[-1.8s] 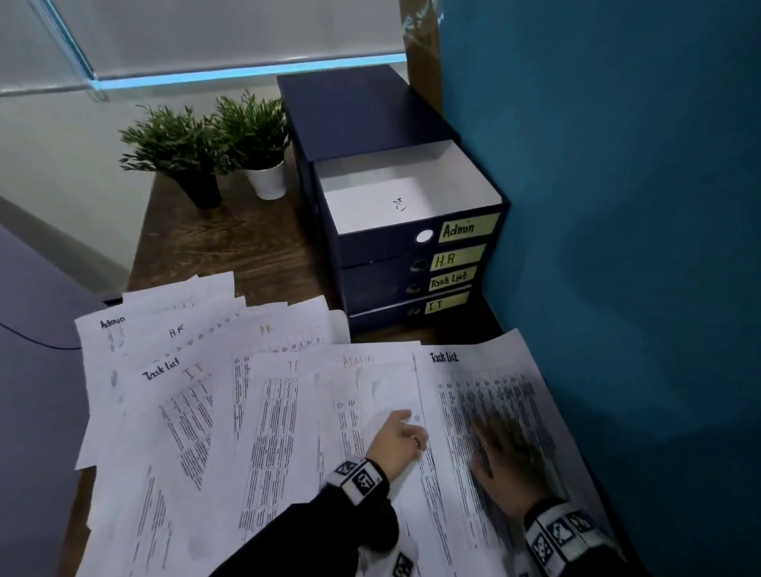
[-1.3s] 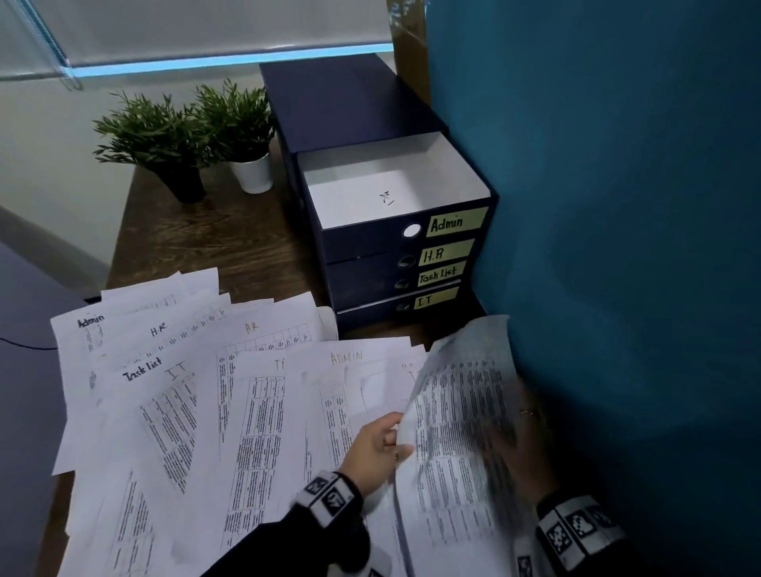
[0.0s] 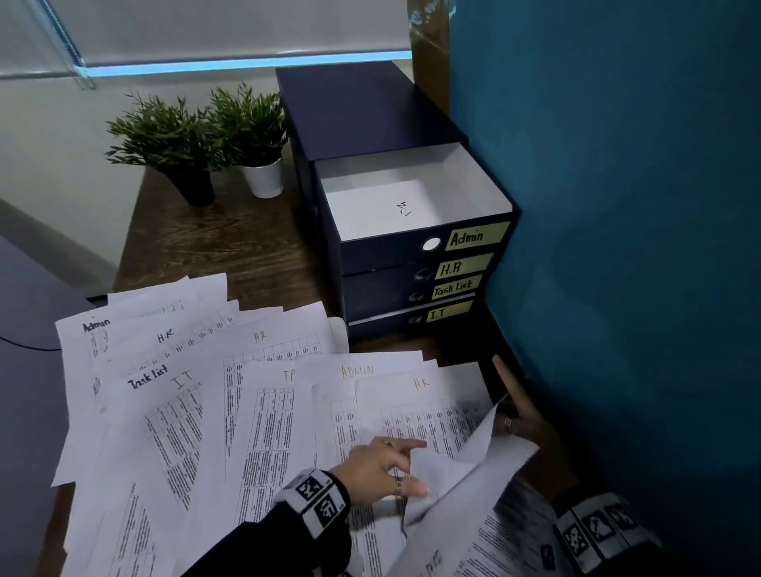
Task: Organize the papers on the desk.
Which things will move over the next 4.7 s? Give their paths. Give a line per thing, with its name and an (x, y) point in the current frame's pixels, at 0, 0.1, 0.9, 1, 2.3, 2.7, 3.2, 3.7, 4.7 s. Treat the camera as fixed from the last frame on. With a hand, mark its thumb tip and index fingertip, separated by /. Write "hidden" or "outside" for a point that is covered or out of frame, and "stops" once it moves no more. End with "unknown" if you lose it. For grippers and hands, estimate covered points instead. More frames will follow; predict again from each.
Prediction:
sheet headed 'Task list' in black: (482, 523) (480, 518) (453, 473) (450, 459) (410, 447) (257, 360) (108, 379) (221, 413) (282, 424)
sheet headed 'TASK LIST' in orange: (268, 452) (268, 452) (268, 452) (268, 452) (196, 422) (43, 396) outside hidden hidden
sheet headed 'Task list' in black: (134, 416) (134, 416) (134, 416) (134, 416) (134, 416) (134, 416) (134, 416) (134, 416) (156, 386)
left hand: (430, 491)/(422, 497) (436, 471)/(432, 482) (353, 412)/(338, 397) (328, 431)/(295, 398) (174, 395)/(160, 343) (13, 361)/(4, 314) (11, 383)/(92, 350) (134, 382)/(132, 363) (142, 398)/(139, 392)
right hand: (483, 415)/(478, 364) (486, 428)/(470, 404) (492, 430)/(494, 425) (485, 424)/(495, 421) (442, 402)/(451, 394) (348, 314)/(362, 312) (239, 284)/(243, 287) (268, 376)/(294, 359) (338, 393)/(336, 382)

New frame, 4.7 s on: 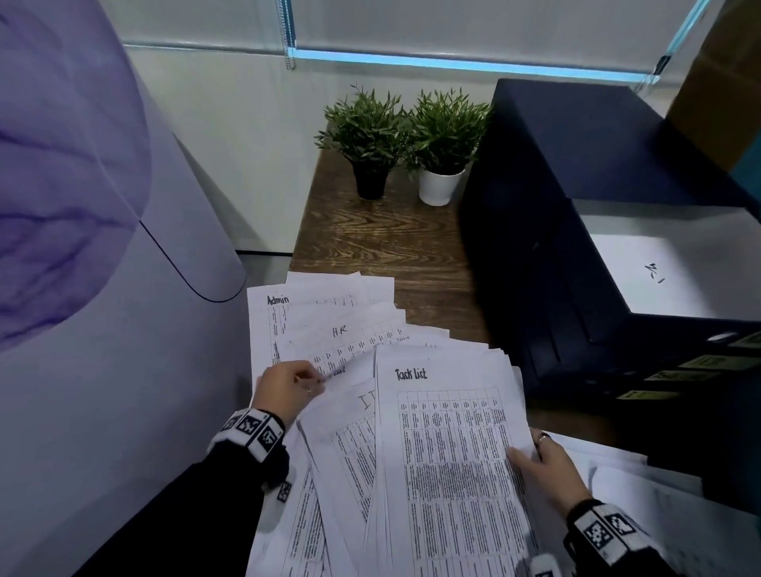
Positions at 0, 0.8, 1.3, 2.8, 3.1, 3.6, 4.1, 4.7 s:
sheet headed 'Task list' in black: (454, 470) (461, 470) (528, 442) (405, 226) (393, 237) (387, 246) (391, 257) (391, 257)
sheet headed 'Task list' in black: (339, 387) (330, 358) (296, 338) hidden hidden hidden hidden hidden
sheet headed 'Admin' in black: (271, 331) hidden hidden (275, 313) (293, 310) (313, 327) (293, 366) (315, 374)
left hand: (322, 392)/(325, 388) (262, 312)/(255, 316) (224, 217)/(254, 186) (297, 344)/(269, 334) (303, 354)/(277, 334) (311, 405)/(306, 377) (283, 405)/(281, 380) (301, 428)/(306, 407)
right hand: (508, 451)/(507, 437) (521, 449)/(519, 439) (681, 432)/(593, 325) (446, 284)/(449, 287) (413, 273)/(413, 269) (408, 288)/(398, 285) (423, 365)/(418, 360) (353, 395)/(351, 328)

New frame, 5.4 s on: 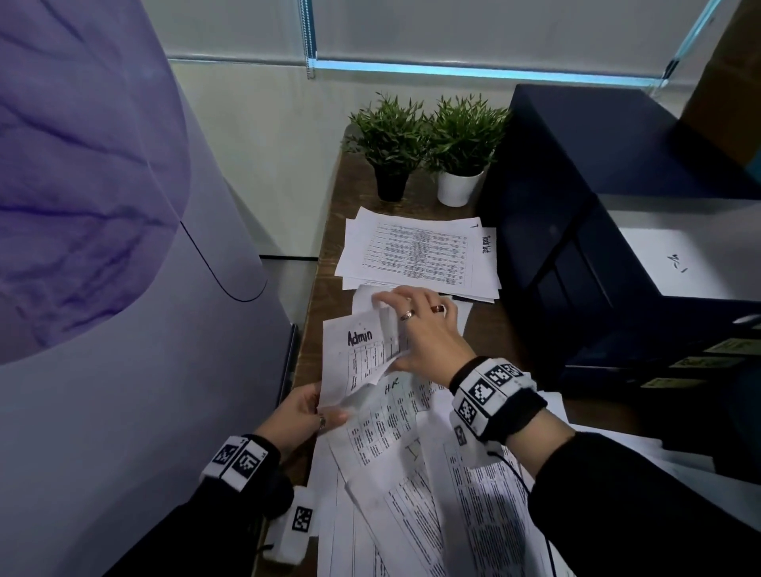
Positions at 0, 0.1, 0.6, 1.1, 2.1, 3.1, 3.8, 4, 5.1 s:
sheet headed 'IT': hidden hidden (353, 300) (353, 300) (353, 300) (356, 292) (344, 301) (341, 292) (455, 183)
sheet headed 'IT': hidden hidden hidden hidden hidden (380, 384) (368, 385) (365, 375) (459, 378)
sheet headed 'Admin' in black: (359, 357) (357, 359) (395, 422) (375, 345) (350, 351) (373, 356) stops
sheet headed 'H.R' in black: (383, 422) (383, 422) (377, 453) (384, 421) (377, 427) (406, 464) (383, 482) stops
left hand: (359, 415)/(358, 390) (358, 417)/(357, 390) (347, 399)/(354, 388) (329, 367)/(349, 377) (347, 392)/(341, 375) (329, 392)/(335, 381) (313, 333)/(329, 289) (291, 330)/(328, 284) (361, 336)/(358, 305)
right hand: (382, 369)/(375, 292) (383, 368)/(377, 301) (426, 400)/(422, 396) (406, 338)/(411, 312) (410, 381)/(403, 360) (467, 393)/(433, 410) (391, 388)/(387, 353) (384, 381)/(384, 357) (516, 323)/(506, 298)

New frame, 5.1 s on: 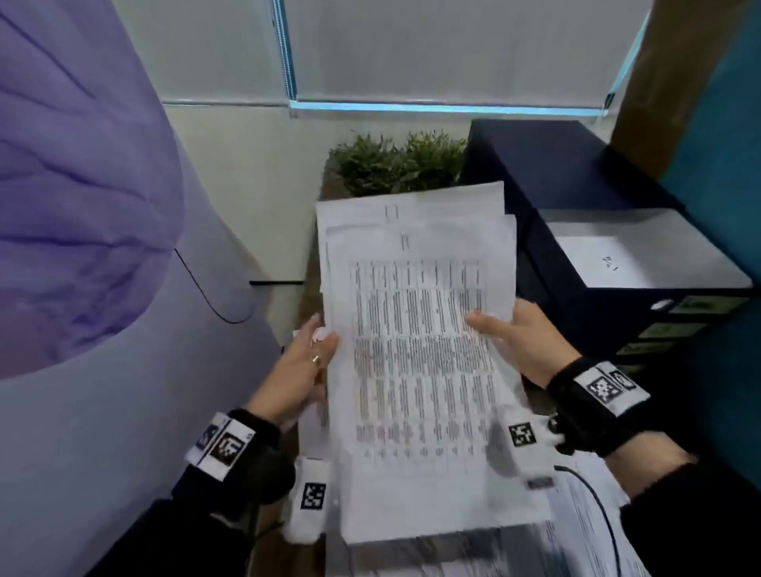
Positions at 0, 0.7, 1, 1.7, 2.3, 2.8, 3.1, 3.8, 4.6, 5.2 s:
sheet headed 'IT': (422, 363) (517, 519) (514, 520) (409, 376) (390, 330) (421, 282) (431, 338) (404, 323) (401, 309) (416, 333)
sheet headed 'IT' in orange: hidden (392, 487) (392, 476) (309, 294) hidden hidden hidden hidden hidden hidden
sheet headed 'Admin' in black: (352, 354) (352, 354) (352, 354) (352, 354) (352, 354) (352, 354) (332, 386) (341, 404) (326, 426) (325, 419)
left hand: (339, 335)/(337, 310) (352, 421)/(339, 411) (358, 432)/(359, 427) (285, 285)/(333, 289) (360, 338)/(342, 305) (324, 279)/(345, 290) (335, 338)/(332, 327) (337, 389)/(334, 367) (346, 408)/(362, 403) (335, 425)/(342, 404)
right hand: (468, 316)/(461, 297) (553, 479)/(546, 464) (553, 481)/(546, 465) (450, 329)/(451, 322) (440, 320)/(450, 305) (470, 281)/(468, 283) (483, 354)/(487, 367) (427, 354)/(428, 357) (420, 337)/(420, 345) (433, 412)/(431, 358)

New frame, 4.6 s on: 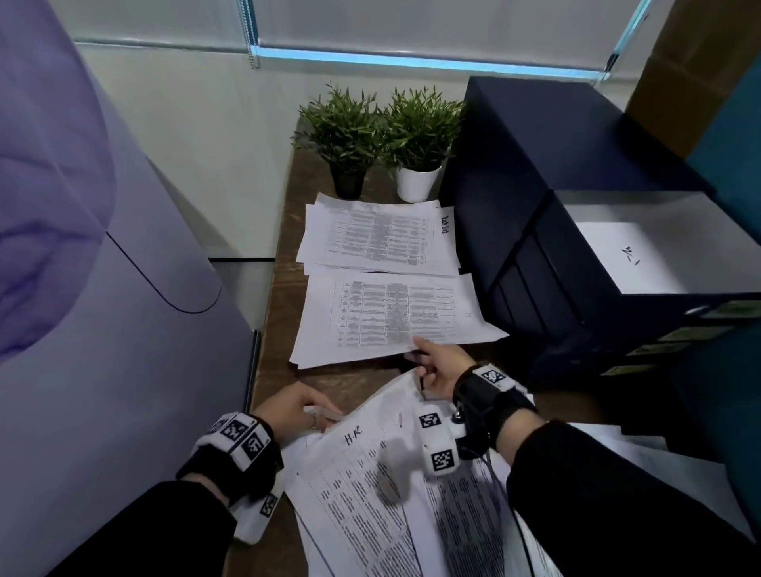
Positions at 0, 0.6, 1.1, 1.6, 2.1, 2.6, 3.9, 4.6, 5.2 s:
sheet headed 'IT': (392, 315) (453, 348) stops
sheet headed 'Admin' in black: (303, 450) (301, 443) (321, 448) (326, 426) (275, 406) (368, 398) (440, 513) (409, 498) (395, 493)
sheet headed 'H.R' in black: (363, 506) (363, 506) (371, 549) (381, 566) outside stops
left hand: (327, 426)/(346, 424) (315, 454)/(322, 427) (293, 437)/(263, 397) (297, 457)/(307, 464) (181, 336)/(196, 339) (237, 296)/(269, 287) (406, 474)/(393, 452) (372, 460)/(361, 438) (359, 457)/(342, 434)
right hand: (412, 340)/(413, 350) (429, 432)/(427, 368) (393, 473)/(402, 465) (421, 456)/(411, 432) (429, 487)/(428, 413) (510, 467)/(499, 425) (582, 488)/(594, 493) (578, 487)/(533, 438) (564, 479)/(525, 431)

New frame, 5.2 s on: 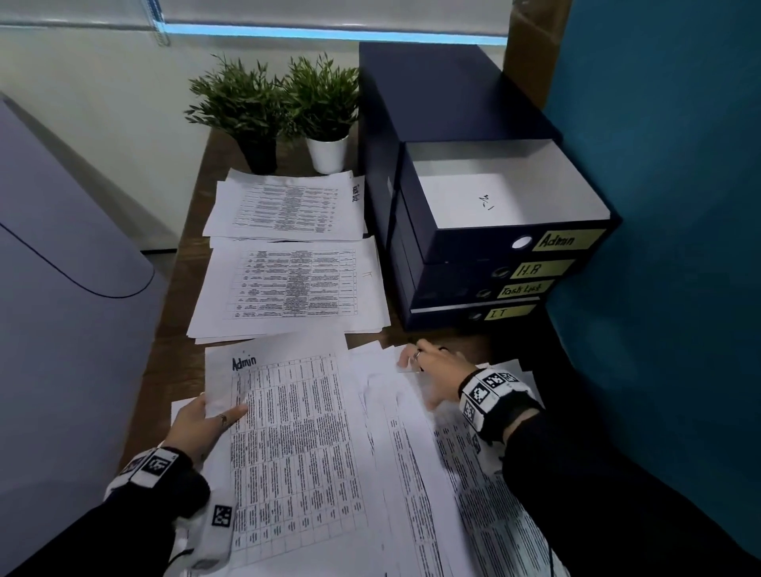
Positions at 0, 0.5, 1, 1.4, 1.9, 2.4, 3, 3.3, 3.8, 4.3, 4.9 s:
sheet headed 'Admin' in black: (291, 440) (291, 442) (292, 442) (292, 440) (292, 439) (246, 432) (86, 346) (54, 335) hidden hidden hidden
sheet headed 'ADMIN' in orange: (410, 476) (410, 476) (410, 476) (410, 476) (445, 518) (317, 442) (207, 423) (170, 418) (141, 330) (152, 318) (143, 323)
left hand: (246, 406)/(235, 389) (246, 406)/(236, 390) (246, 407)/(236, 388) (246, 407)/(235, 388) (247, 406)/(236, 389) (223, 378)/(235, 355) (151, 410)/(66, 360) (130, 401)/(124, 368) (87, 349)/(88, 333) (100, 342)/(90, 315) (93, 348)/(76, 318)
right hand: (432, 408)/(403, 371) (419, 423)/(398, 386) (486, 402)/(476, 414) (443, 421)/(436, 395) (468, 410)/(459, 416) (336, 310)/(334, 309) (349, 376)/(345, 366) (351, 402)/(340, 376) (337, 381)/(342, 389) (335, 399)/(333, 360) (333, 401)/(323, 366)

